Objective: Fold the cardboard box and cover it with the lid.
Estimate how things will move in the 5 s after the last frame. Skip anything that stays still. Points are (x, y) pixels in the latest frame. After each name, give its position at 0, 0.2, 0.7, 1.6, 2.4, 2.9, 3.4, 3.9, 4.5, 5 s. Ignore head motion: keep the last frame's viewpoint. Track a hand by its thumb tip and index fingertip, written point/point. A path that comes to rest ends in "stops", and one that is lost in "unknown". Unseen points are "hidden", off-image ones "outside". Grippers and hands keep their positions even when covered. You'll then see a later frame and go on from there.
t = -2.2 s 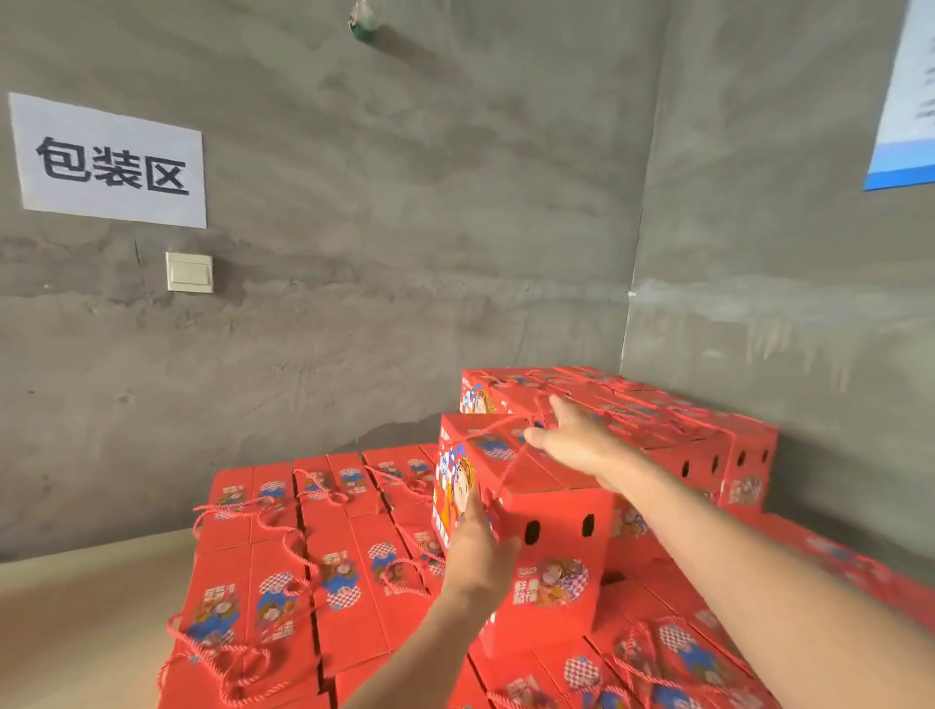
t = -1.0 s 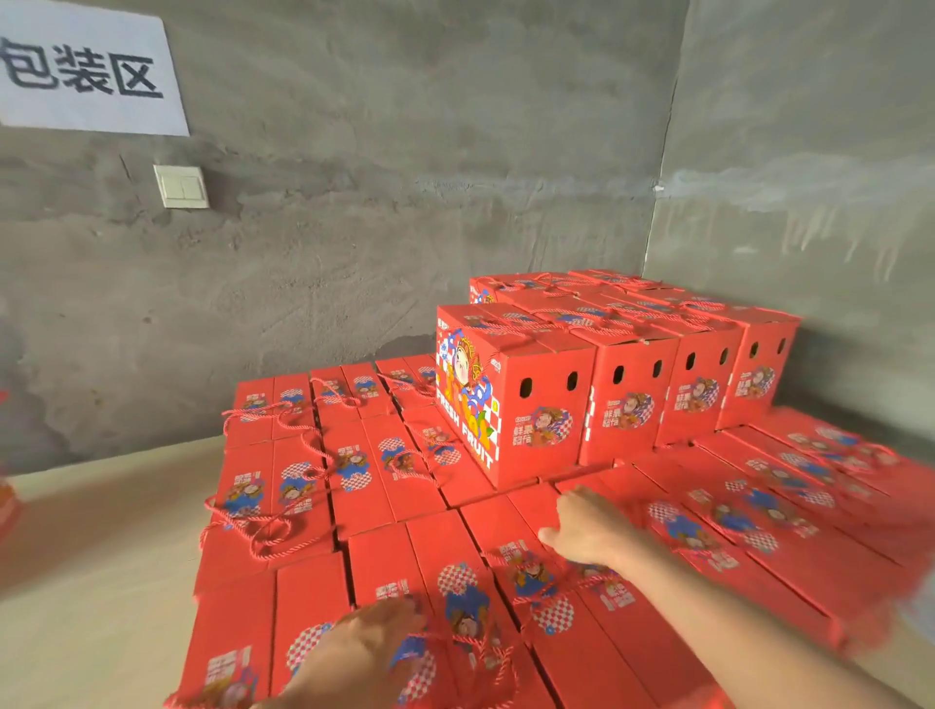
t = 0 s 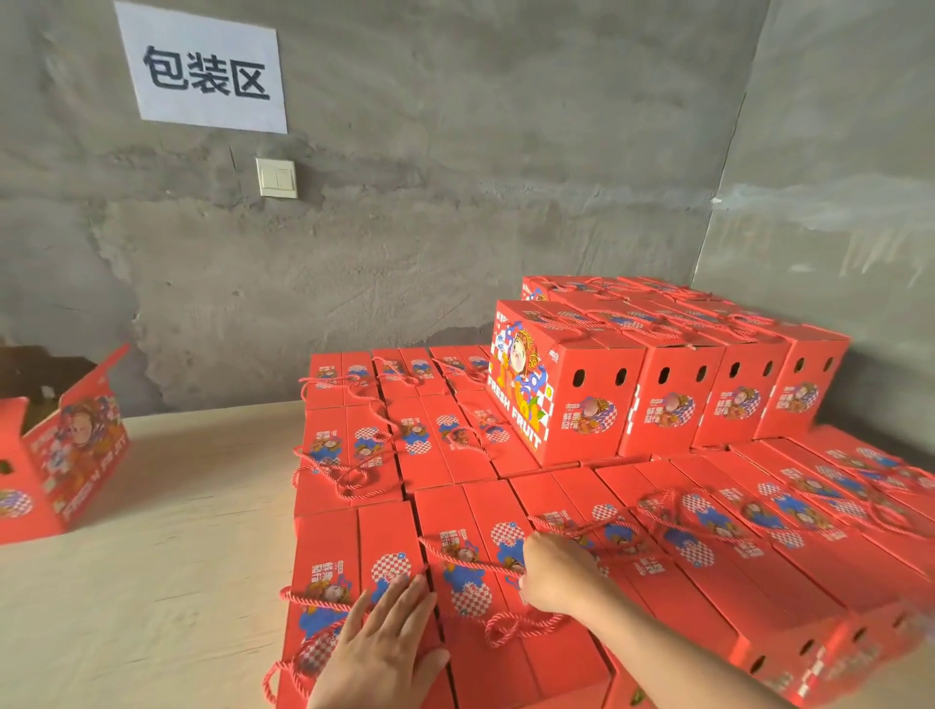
red fruit gift box with rope handles: (504, 596) (498, 603) (504, 609) (480, 366) (474, 381) stops
red fruit gift box with rope handles: (358, 599) (358, 599) (358, 599) (358, 599) (358, 599) (355, 645) (344, 665) (369, 640) (370, 442) (392, 396)
left hand: (445, 624)/(426, 655) (446, 638)/(425, 674) (504, 623)/(456, 527) (470, 402)/(447, 359) (311, 554)/(311, 568) (347, 580)/(351, 619) (283, 568)/(304, 579) (334, 614)/(323, 542) (363, 392)/(304, 324) (346, 439)/(354, 399)
right hand: (526, 576)/(539, 579) (499, 538)/(496, 544) (483, 426)/(487, 427) (481, 295)/(503, 293) (368, 564)/(416, 592) (413, 613)/(420, 607) (349, 581)/(308, 633) (318, 427)/(309, 434) (323, 167)/(319, 165) (355, 399)/(347, 342)

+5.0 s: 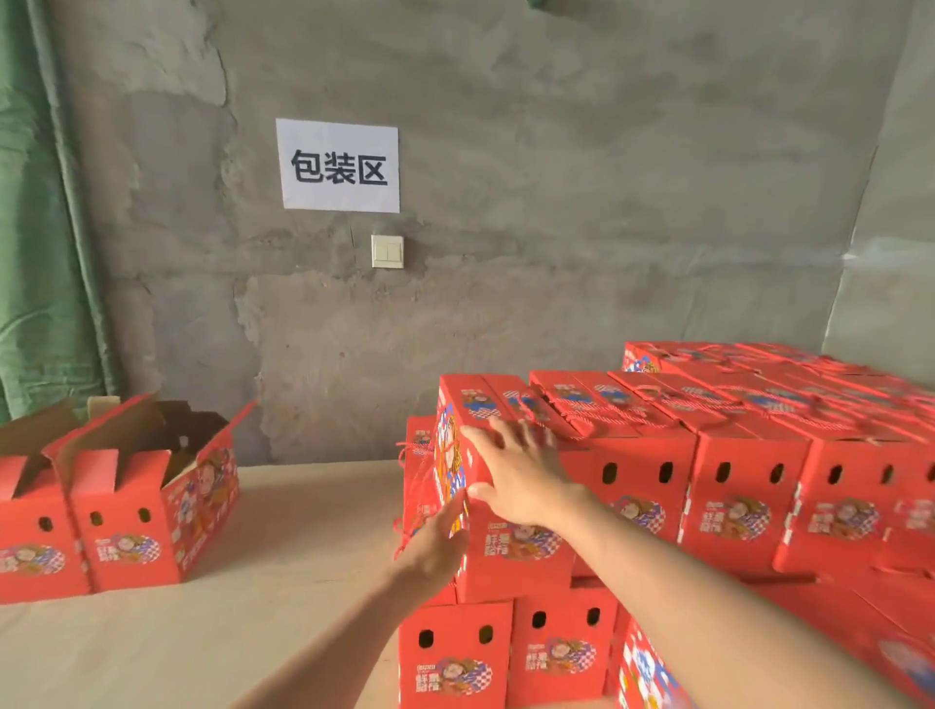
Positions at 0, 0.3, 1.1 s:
red fruit gift box with rope handles: (507, 482) (514, 472) (387, 457)
left hand: (459, 529)/(466, 483) (421, 609)/(440, 585) outside
right hand: (470, 485)/(463, 422) (468, 471)/(465, 415) outside/(50, 694)

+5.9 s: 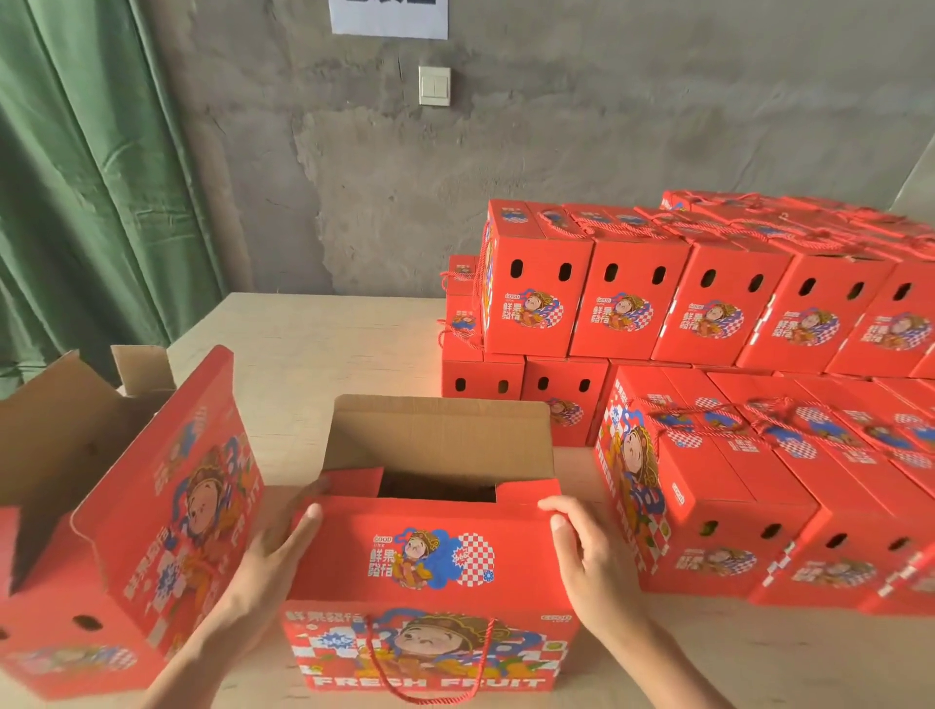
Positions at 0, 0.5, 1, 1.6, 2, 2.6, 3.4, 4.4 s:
red fruit gift box with lid flaps: (431, 570) (428, 577) (449, 536) (448, 539) (450, 540) (452, 540) (455, 545) (451, 554)
left hand: (314, 506)/(329, 475) (320, 509)/(332, 504) (341, 460)/(364, 459) (353, 458)/(356, 470) (352, 464)/(358, 485) (352, 469)/(369, 488) (350, 468)/(316, 447) (411, 484)/(376, 458)
right hand: (557, 516)/(537, 507) (559, 513)/(541, 519) (564, 481)/(554, 494) (560, 477)/(565, 497) (559, 480)/(560, 484) (551, 481)/(565, 472) (536, 491)/(557, 441) (511, 486)/(502, 448)

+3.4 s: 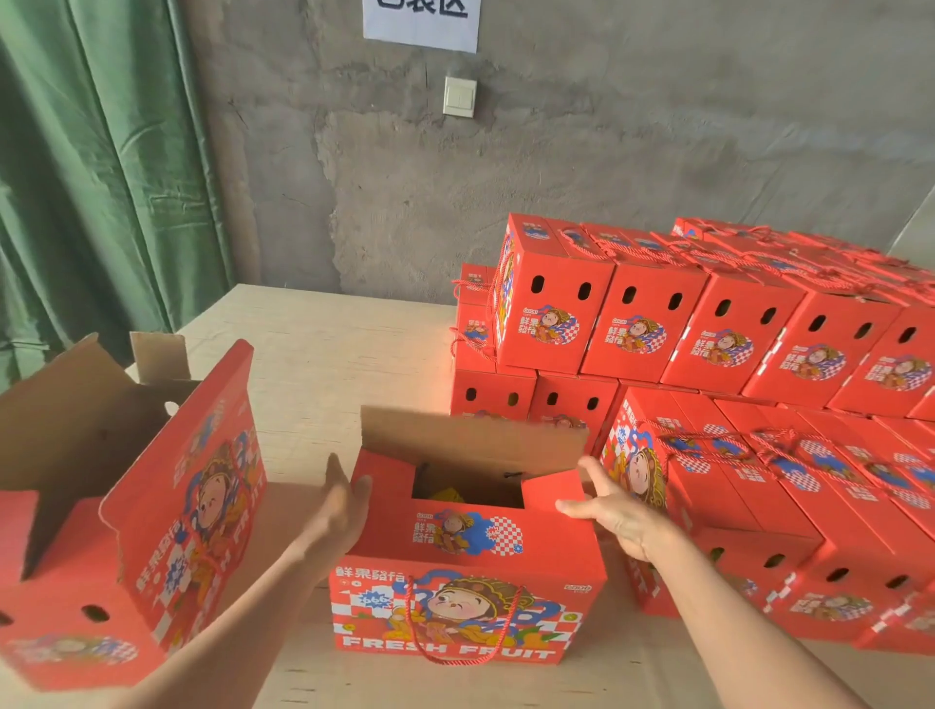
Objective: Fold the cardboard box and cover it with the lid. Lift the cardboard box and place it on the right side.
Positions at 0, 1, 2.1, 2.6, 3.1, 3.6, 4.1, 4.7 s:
red fruit gift box with lid flaps: (465, 556) (463, 564) (463, 563) (463, 562) (463, 562) (465, 553) (518, 566) (506, 569)
left hand: (365, 471)/(331, 447) (427, 492)/(392, 463) (474, 496)/(428, 461) (466, 498)/(450, 443) (451, 472)/(449, 427) (462, 515)/(454, 464) (516, 512)/(468, 470) (426, 528)/(424, 586)
right hand: (548, 506)/(569, 457) (528, 500)/(517, 461) (524, 493)/(510, 459) (508, 494)/(491, 464) (509, 497)/(488, 470) (530, 503)/(520, 469) (536, 579)/(560, 529) (584, 567)/(547, 594)

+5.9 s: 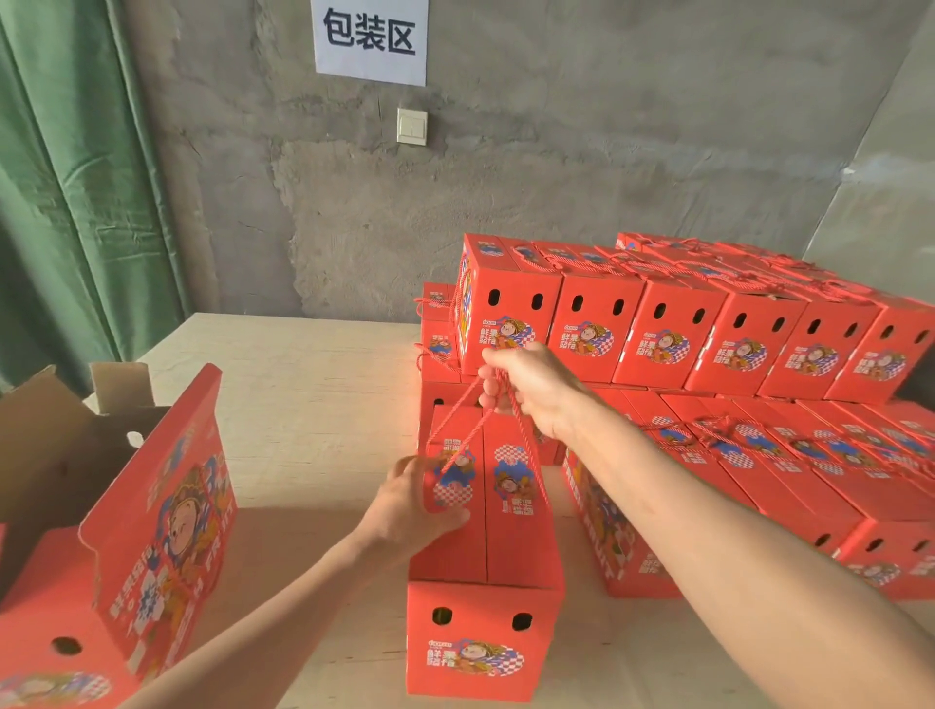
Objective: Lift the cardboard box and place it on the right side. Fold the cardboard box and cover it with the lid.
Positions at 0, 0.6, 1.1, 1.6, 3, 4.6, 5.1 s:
red fruit gift box with lid flaps: (484, 556) (511, 533) (517, 537) (535, 519) (569, 485) stops
red fruit gift box with lid flaps: (102, 548) (102, 548) (102, 548) (102, 548) (122, 564) hidden hidden
left hand: (465, 506)/(442, 458) (504, 488)/(472, 427) (479, 535)/(478, 512) (488, 529)/(509, 521) (100, 427)/(129, 425) unknown
right hand: (484, 353)/(480, 373) (514, 316)/(508, 328) (503, 485)/(523, 460) (503, 499)/(502, 467) (46, 606)/(88, 555) unknown

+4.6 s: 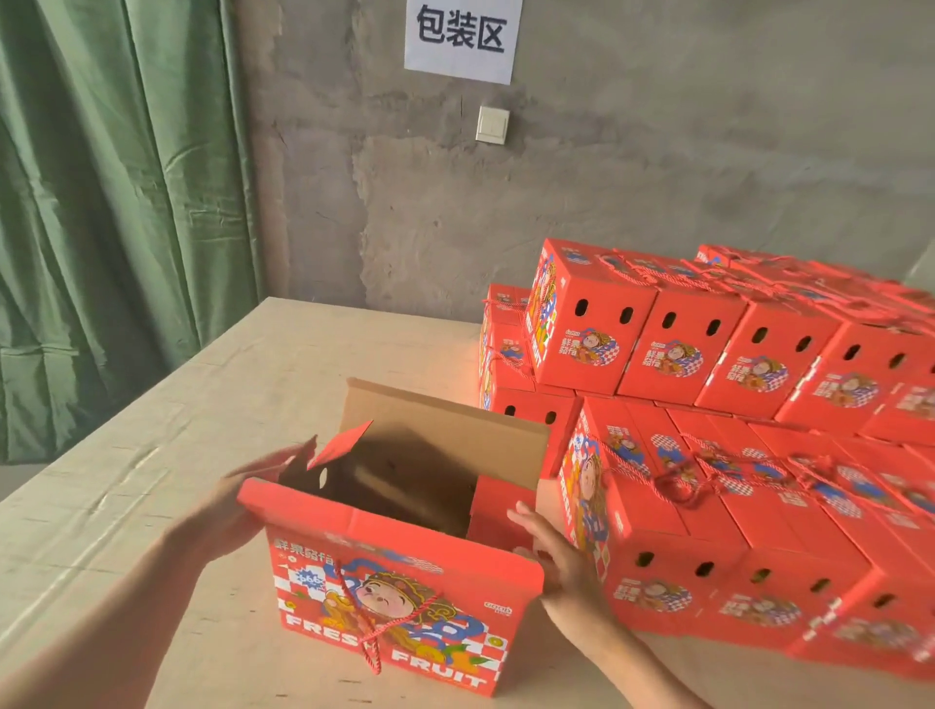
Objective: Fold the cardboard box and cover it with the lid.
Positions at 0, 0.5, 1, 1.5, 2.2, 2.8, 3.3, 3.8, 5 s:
red fruit gift box with lid flaps: hidden hidden (425, 565) (419, 569) (426, 569) (425, 571) (428, 577) (430, 581) (418, 585)

